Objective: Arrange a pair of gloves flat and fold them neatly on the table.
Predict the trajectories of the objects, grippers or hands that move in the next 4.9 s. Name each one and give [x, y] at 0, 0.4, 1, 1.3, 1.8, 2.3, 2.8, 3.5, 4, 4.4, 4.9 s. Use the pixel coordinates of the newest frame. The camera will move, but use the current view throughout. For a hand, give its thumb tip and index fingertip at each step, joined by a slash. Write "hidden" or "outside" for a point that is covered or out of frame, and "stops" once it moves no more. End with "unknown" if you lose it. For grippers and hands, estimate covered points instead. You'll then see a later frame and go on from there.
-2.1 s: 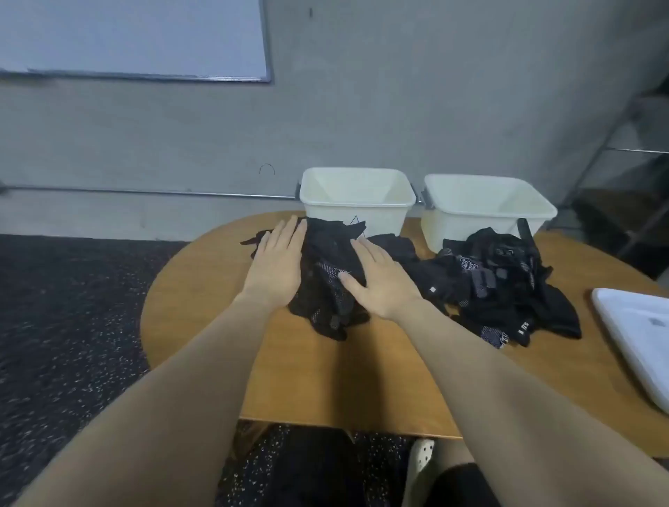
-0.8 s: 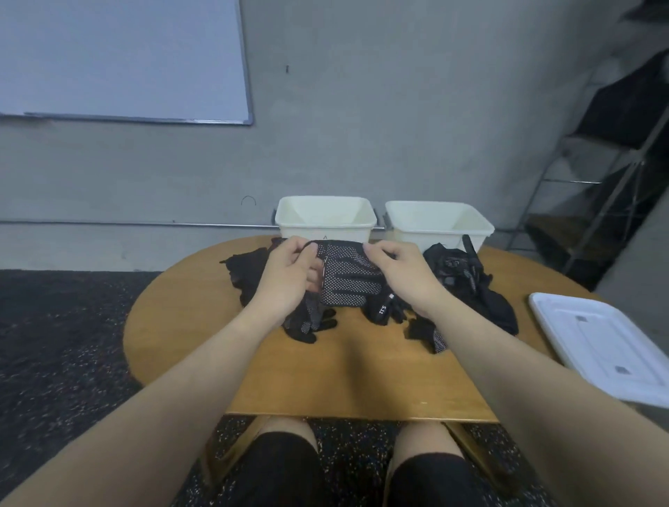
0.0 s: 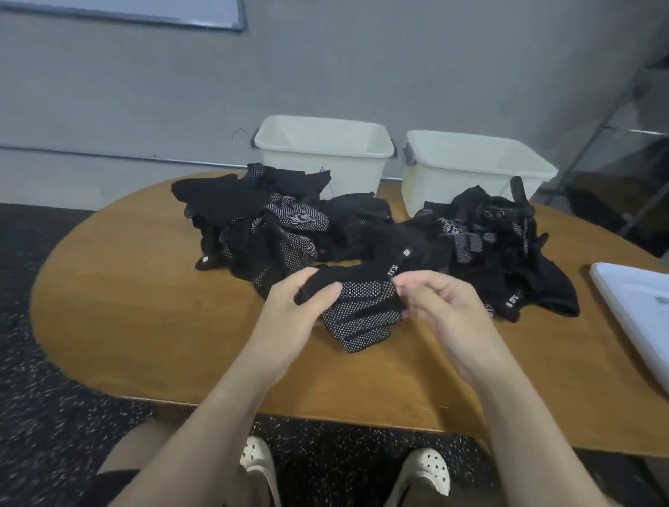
black dotted work glove: [355, 303] [363, 286] [364, 324] [355, 307] [394, 289] [368, 344] [357, 340] [353, 343] [372, 385] stops
black dotted work glove: [296, 216] [296, 216] [296, 216] [296, 216] [296, 216] [296, 216] [296, 216] [296, 216] [298, 219] [301, 207] [348, 204]
left hand: [334, 284]/[344, 279] [327, 258]/[345, 278] [352, 272]/[367, 284] [336, 260]/[352, 274] [376, 291]/[401, 298] [361, 323]/[334, 341] [335, 312]/[331, 308] [371, 360]/[349, 298] [300, 242]/[267, 226] [280, 227]/[272, 215] [299, 238]/[309, 227]
right hand: [404, 282]/[387, 285] [395, 280]/[381, 279] [367, 316]/[375, 286] [382, 280]/[401, 285] [391, 267]/[393, 286] [401, 296]/[380, 297] [372, 303]/[381, 307] [377, 342]/[357, 309] [317, 219]/[321, 217] [318, 195]/[319, 200] [370, 165]/[375, 171]

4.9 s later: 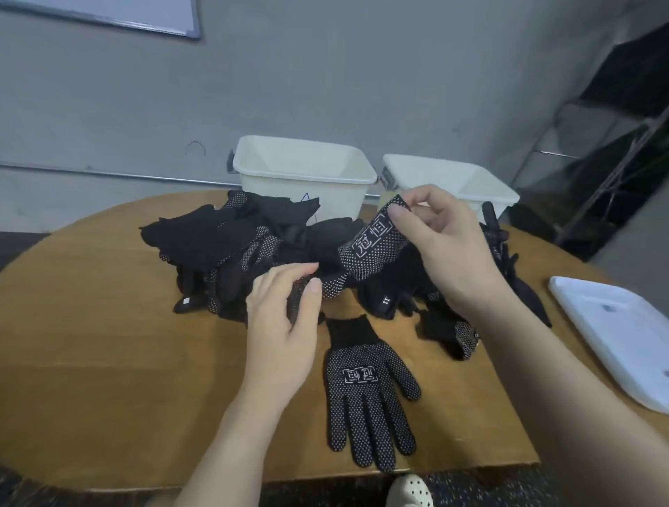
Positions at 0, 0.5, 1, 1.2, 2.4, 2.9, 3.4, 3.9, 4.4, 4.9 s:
black dotted work glove: [368, 246] [391, 370] [370, 346] [398, 365] [353, 398] [347, 386] [353, 389] [363, 389] [348, 398] [348, 398]
black dotted work glove: [326, 284] [326, 284] [326, 284] [326, 284] [326, 284] [326, 284] [326, 284] [326, 284] [326, 284] [302, 304]
left hand: [314, 281]/[320, 267] [372, 311]/[384, 308] [338, 311]/[341, 320] [350, 331]/[333, 336] [340, 347]/[345, 360] [324, 360]/[320, 362] [347, 362]/[337, 344] [392, 398]/[371, 334] [302, 297]/[278, 292] [292, 311]/[290, 323]
right hand: [390, 206]/[394, 211] [384, 316]/[381, 318] [414, 360]/[400, 351] [427, 334]/[415, 327] [371, 351]/[364, 360] [359, 341]/[389, 353] [379, 329]/[377, 337] [395, 367]/[391, 341] [341, 323]/[343, 312] [304, 308]/[299, 282]

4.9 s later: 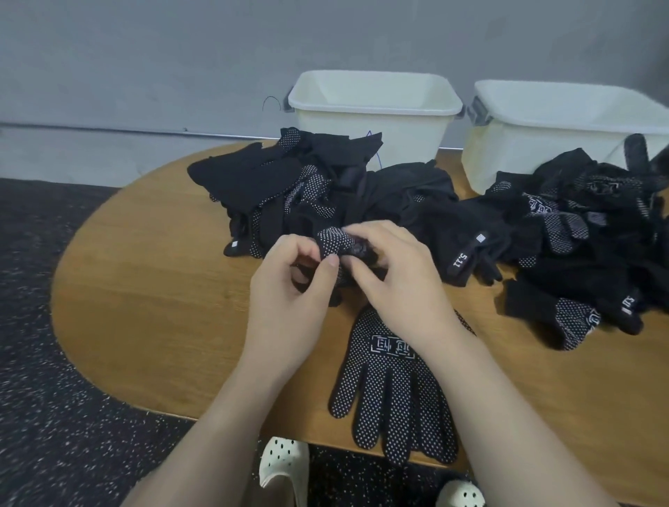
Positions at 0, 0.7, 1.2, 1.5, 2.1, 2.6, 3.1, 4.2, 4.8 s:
black dotted work glove: [337, 248] [388, 277] [402, 338] [414, 346] [415, 356] [419, 367] [409, 357] [416, 364] [420, 379]
left hand: [330, 259]/[325, 272] [352, 276]/[365, 286] [371, 296]/[384, 293] [368, 311]/[380, 295] [386, 296]/[387, 323] [382, 308]/[381, 334] [375, 303]/[359, 329] [414, 330]/[417, 283] [434, 437]/[400, 301]
right hand: [348, 258]/[345, 229] [430, 271]/[418, 262] [423, 311]/[427, 291] [445, 280]/[443, 283] [436, 294]/[458, 337] [445, 300]/[441, 323] [434, 297]/[444, 320] [437, 317]/[439, 306] [438, 361]/[424, 329]

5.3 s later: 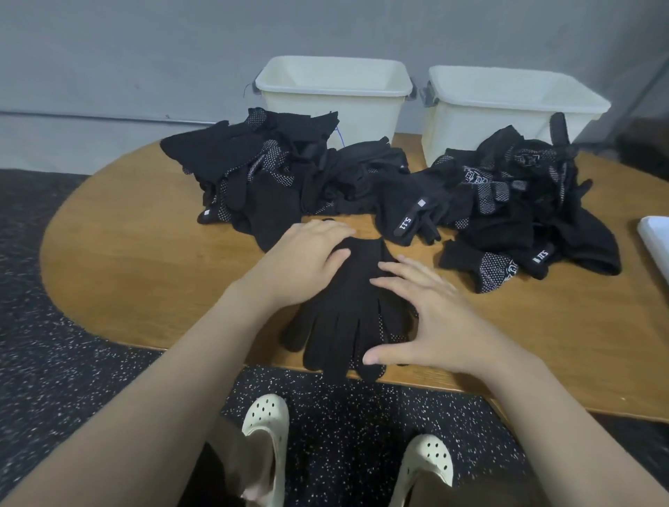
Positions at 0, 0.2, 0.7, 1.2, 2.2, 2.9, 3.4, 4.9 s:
black dotted work glove: hidden hidden hidden [363, 316] [347, 329] [346, 335] [338, 331] [191, 299]
black dotted work glove: [347, 305] [349, 304] [347, 300] [347, 302] [344, 323] [346, 330] [339, 328] [198, 301]
left hand: [346, 248]/[354, 229] [351, 253]/[355, 235] [347, 248]/[348, 238] [345, 251]/[348, 240] [327, 326]/[333, 309] [341, 321]/[349, 277] [318, 290]/[323, 279] [172, 273]/[167, 270]
right hand: [366, 359]/[365, 276] [367, 346]/[368, 272] [370, 343]/[372, 264] [367, 342]/[372, 261] [386, 285]/[373, 275] [358, 331]/[357, 281] [363, 311]/[373, 290] [232, 274]/[234, 254]

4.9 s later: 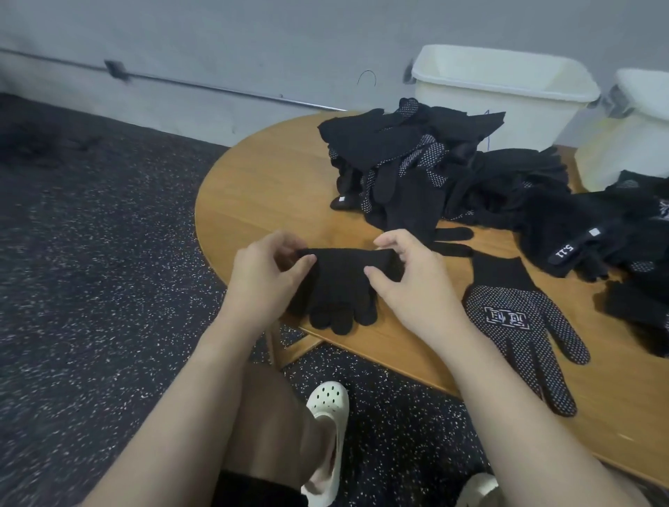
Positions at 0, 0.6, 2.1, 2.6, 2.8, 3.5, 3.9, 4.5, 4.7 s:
black dotted work glove: [414, 212] [414, 212] [412, 233] [422, 238] [432, 235] [498, 252] [520, 289] [554, 307] [558, 302]
left hand: [310, 255]/[307, 251] [334, 289]/[335, 242] [403, 214]/[387, 208] [417, 218]/[421, 208] [431, 227]/[435, 203] [448, 211]/[464, 215] [502, 256]/[518, 247] [557, 277]/[579, 264] [544, 267]/[523, 238]
right hand: [367, 269]/[372, 248] [354, 286]/[358, 243] [424, 224]/[429, 205] [423, 231]/[420, 198] [449, 214]/[448, 211] [556, 206]/[576, 237] [572, 258]/[591, 274] [596, 244]/[611, 281] [622, 243]/[620, 259]

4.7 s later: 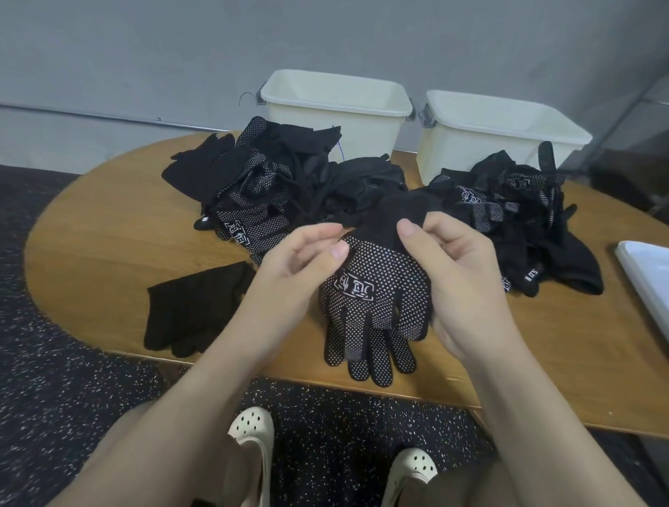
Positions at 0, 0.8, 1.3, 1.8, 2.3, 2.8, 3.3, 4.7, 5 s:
black dotted work glove: [374, 280] [356, 313] [352, 303] [347, 306] [355, 313] [345, 314] [351, 309] [351, 317] [351, 317]
black dotted work glove: [251, 230] [251, 230] [251, 230] [251, 230] [251, 230] [251, 230] [251, 230] [302, 235] [331, 255]
left hand: [354, 253]/[347, 231] [343, 266]/[337, 287] [342, 258]/[328, 276] [328, 263]/[324, 257] [377, 316]/[363, 257] [335, 311]/[338, 268] [346, 308]/[341, 259] [278, 234]/[284, 238] [291, 234]/[304, 239]
right hand: [397, 225]/[392, 237] [380, 259]/[384, 272] [368, 262]/[381, 265] [372, 269]/[381, 274] [381, 276]/[387, 281] [351, 291]/[349, 262] [354, 313]/[361, 262] [306, 261]/[309, 251] [354, 260]/[346, 259]

